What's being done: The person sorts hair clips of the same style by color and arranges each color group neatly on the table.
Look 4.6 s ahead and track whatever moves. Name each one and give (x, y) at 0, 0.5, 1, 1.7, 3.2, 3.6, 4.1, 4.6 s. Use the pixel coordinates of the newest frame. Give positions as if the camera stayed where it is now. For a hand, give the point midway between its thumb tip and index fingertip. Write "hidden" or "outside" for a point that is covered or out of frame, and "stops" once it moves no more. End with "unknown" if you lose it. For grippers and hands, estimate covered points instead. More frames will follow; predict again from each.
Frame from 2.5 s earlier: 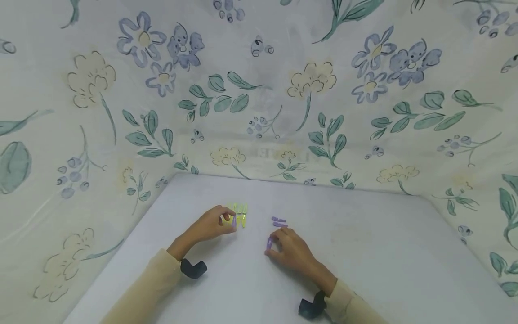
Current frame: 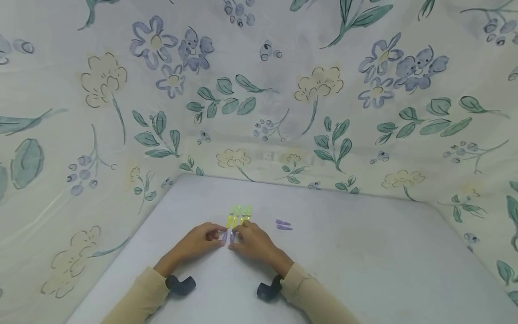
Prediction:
right hand: (226, 240) (226, 240) (226, 239) (261, 223) (275, 221) (279, 228) stops

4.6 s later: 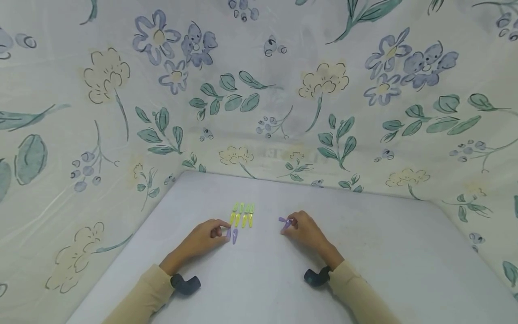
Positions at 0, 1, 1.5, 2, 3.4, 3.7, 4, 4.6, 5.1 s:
purple hair clip: (286, 226) (286, 225) (272, 226) (249, 231) (243, 234) stops
right hand: (280, 226) (281, 225) (265, 227) (243, 231) (236, 236) (236, 236) (236, 236) (240, 228) (276, 210)

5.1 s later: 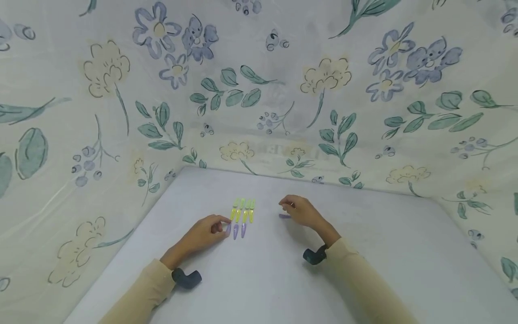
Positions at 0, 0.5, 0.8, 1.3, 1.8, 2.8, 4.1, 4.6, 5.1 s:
purple hair clip: (286, 216) (286, 216) (287, 217) (286, 216) (287, 216) (284, 217) (259, 226) (253, 229) (252, 229)
right hand: (276, 207) (285, 212) (283, 216) (282, 216) (281, 217) (278, 218) (254, 225) (248, 229) (246, 230)

